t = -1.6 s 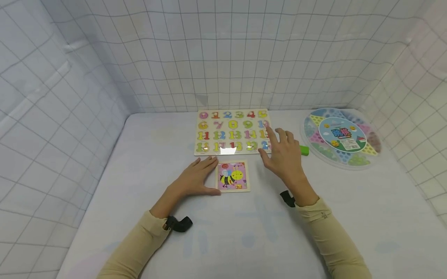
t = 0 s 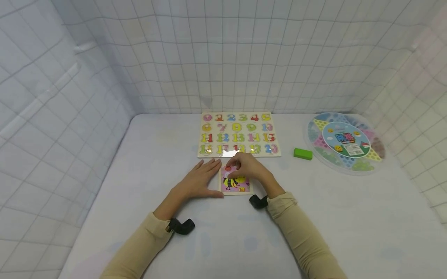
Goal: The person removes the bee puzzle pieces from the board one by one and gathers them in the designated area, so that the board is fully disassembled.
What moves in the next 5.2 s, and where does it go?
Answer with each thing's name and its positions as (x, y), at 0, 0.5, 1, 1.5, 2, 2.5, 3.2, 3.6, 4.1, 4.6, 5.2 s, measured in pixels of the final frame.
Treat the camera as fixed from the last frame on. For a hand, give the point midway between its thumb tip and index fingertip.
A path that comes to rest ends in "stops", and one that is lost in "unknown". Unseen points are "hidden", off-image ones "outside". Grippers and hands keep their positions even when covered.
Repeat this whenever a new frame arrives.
pink jigsaw piece with red flower: (228, 169) (228, 168) (228, 168) (228, 168) (229, 167) (230, 167) (245, 167) (256, 168) (257, 168) stops
right hand: (220, 172) (219, 172) (219, 171) (219, 171) (219, 170) (221, 170) (238, 169) (251, 168) (251, 169) stops

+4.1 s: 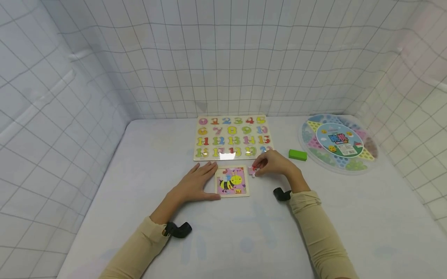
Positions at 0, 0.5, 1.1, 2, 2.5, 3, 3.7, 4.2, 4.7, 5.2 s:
right hand: (247, 171) (249, 171) (250, 171) (240, 171) (225, 173) stops

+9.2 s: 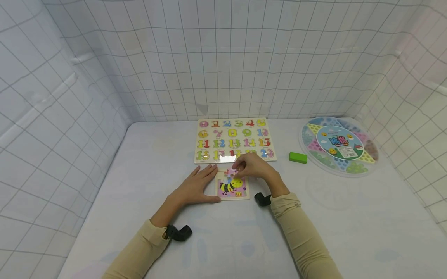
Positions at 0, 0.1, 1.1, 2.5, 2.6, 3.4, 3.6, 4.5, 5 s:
pink jigsaw piece with wing tip: (232, 172) (232, 172) (265, 171) (265, 173) (265, 173) hidden hidden hidden hidden
right hand: (226, 174) (227, 174) (260, 172) (260, 170) (256, 170) (237, 173) (233, 174) stops

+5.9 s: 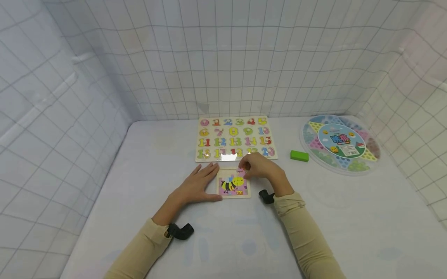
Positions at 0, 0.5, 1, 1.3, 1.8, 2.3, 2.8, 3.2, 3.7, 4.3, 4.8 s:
pink jigsaw piece with bee antennae: (242, 173) (242, 172) (241, 171) (240, 171) (241, 171) (241, 171) (251, 171) (268, 171) (280, 171) stops
right hand: (235, 174) (235, 172) (234, 172) (234, 172) (234, 172) (235, 172) (245, 171) (261, 171) (274, 169) (274, 171) (261, 170)

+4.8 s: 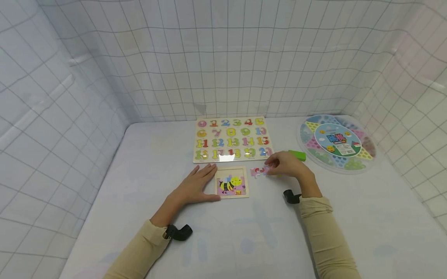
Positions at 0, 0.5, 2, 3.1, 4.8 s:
right hand: (259, 170) (229, 178) (214, 184) stops

